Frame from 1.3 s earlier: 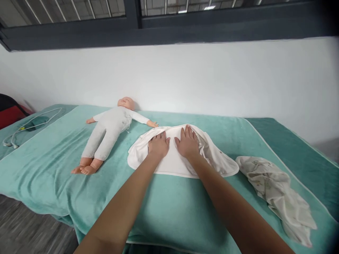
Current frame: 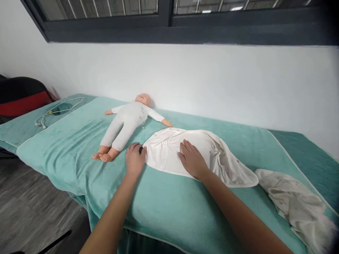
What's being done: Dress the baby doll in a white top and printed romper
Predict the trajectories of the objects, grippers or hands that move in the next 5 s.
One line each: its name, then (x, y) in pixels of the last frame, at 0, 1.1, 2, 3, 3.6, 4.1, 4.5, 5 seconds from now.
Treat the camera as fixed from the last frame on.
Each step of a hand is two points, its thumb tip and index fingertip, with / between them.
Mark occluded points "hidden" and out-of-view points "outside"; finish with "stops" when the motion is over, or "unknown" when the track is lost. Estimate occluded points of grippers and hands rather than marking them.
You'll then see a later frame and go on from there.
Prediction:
left hand: (144, 147)/(144, 145) (158, 164)/(153, 169) (154, 162)/(153, 165) (231, 165)/(230, 170) (239, 174)/(243, 172) (250, 180)/(247, 178) (216, 156)/(217, 151) (209, 142)/(207, 136)
right hand: (179, 152)/(181, 143) (164, 163)/(166, 151) (230, 165)/(232, 167) (264, 155)/(271, 151) (253, 153)/(258, 150) (256, 153)/(255, 142) (250, 153)/(248, 145) (229, 156)/(224, 151)

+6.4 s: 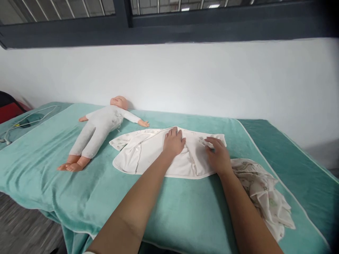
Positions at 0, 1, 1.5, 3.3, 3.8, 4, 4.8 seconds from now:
white printed baby top: (167, 153) (169, 154) (174, 152) (178, 155) (178, 155) (178, 155) (151, 156)
baby doll: (103, 123) (103, 123) (103, 123) (108, 120) (151, 131) (169, 142) (173, 146)
left hand: (185, 138)/(182, 131) (126, 146)/(126, 141) (126, 157)/(127, 151) (94, 117)/(102, 120) (139, 130)/(144, 127) (161, 143)/(161, 139) (129, 146)/(130, 138)
right hand: (207, 146)/(204, 139) (178, 146)/(176, 138) (151, 127)/(150, 129) (113, 99)/(120, 100) (154, 98)/(164, 97) (170, 112)/(180, 108) (142, 130)/(146, 126)

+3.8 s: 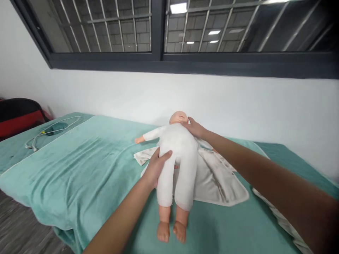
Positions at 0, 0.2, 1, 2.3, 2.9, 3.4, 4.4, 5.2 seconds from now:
white printed baby top: (204, 178) (204, 178) (166, 175) (168, 177) (168, 177) (167, 175) (167, 172) (198, 184)
baby doll: (178, 152) (196, 165) (195, 168) (202, 173) (204, 174) (202, 172) (200, 169) (188, 171)
left hand: (173, 152)/(171, 147) (193, 167)/(188, 160) (156, 165)/(156, 157) (137, 155)/(137, 150) (164, 155)/(163, 156) (157, 153)/(156, 154) (164, 155)/(163, 154) (190, 143)/(190, 142)
right hand: (181, 121)/(186, 119) (195, 135)/(201, 130) (165, 149)/(167, 145) (169, 151)/(171, 148) (169, 148)/(172, 145) (167, 152)/(173, 152) (214, 152)/(213, 152) (203, 158)/(198, 151)

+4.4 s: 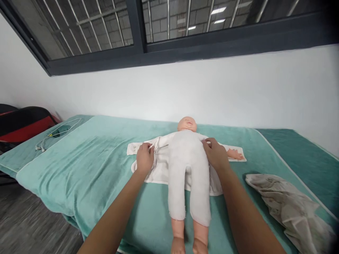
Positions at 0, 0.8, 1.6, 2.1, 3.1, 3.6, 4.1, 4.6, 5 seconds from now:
white printed baby top: (163, 164) (196, 174) (168, 152) (170, 160) (197, 170) (196, 163) (196, 160) (177, 152) (175, 154)
baby doll: (188, 158) (174, 160) (175, 161) (176, 159) (169, 159) (167, 159) (169, 161) (171, 164) (171, 164)
left hand: (152, 147)/(153, 146) (174, 132)/(175, 132) (176, 171)/(181, 170) (176, 136)/(181, 133) (196, 140)/(203, 137) (191, 143)/(194, 140) unknown
right hand: (203, 140)/(203, 141) (190, 146)/(186, 141) (190, 145)/(187, 141) (195, 152)/(186, 141) (215, 144)/(216, 142) (230, 134)/(235, 142) (200, 144)/(197, 134) (182, 157)/(181, 154) (193, 175)/(190, 165)

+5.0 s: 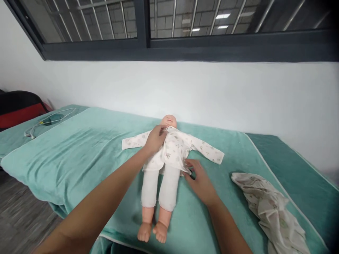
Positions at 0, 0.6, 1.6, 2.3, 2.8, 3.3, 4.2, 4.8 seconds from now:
left hand: (165, 131)/(167, 128) (147, 170)/(150, 159) (132, 168)/(137, 161) (126, 147)/(126, 138) (125, 147)/(125, 136) (147, 144)/(150, 144) (149, 145)/(154, 143) (149, 147)/(152, 144)
right hand: (184, 170)/(183, 160) (187, 175)/(190, 176) (215, 164)/(224, 161) (224, 151)/(226, 148) (197, 151)/(197, 155) (178, 140)/(179, 140) (165, 155)/(164, 142) (174, 171)/(168, 168)

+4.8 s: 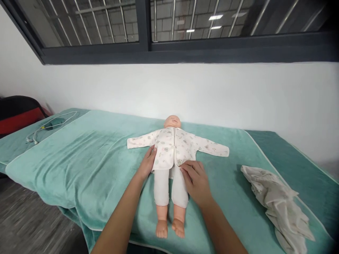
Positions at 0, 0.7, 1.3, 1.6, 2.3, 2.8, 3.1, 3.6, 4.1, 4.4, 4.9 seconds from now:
white printed baby top: (174, 148) (175, 148) (180, 135) stops
baby doll: (172, 159) (173, 158) (178, 144) stops
printed romper: (278, 202) (278, 202) (278, 202) (278, 202) (278, 202) (278, 202) (274, 206) (197, 215) outside outside (175, 239)
left hand: (156, 147)/(158, 144) (162, 145)/(160, 139) (170, 133)/(169, 127) (168, 132)/(168, 129) (165, 151)/(163, 141) (163, 154)/(163, 149) (161, 158)/(162, 151) (179, 173)/(182, 143) (145, 135)/(146, 138) (199, 196)/(192, 157) (196, 199)/(197, 164)
right hand: (183, 169)/(178, 167) (190, 147)/(188, 148) (194, 135)/(197, 135) unknown

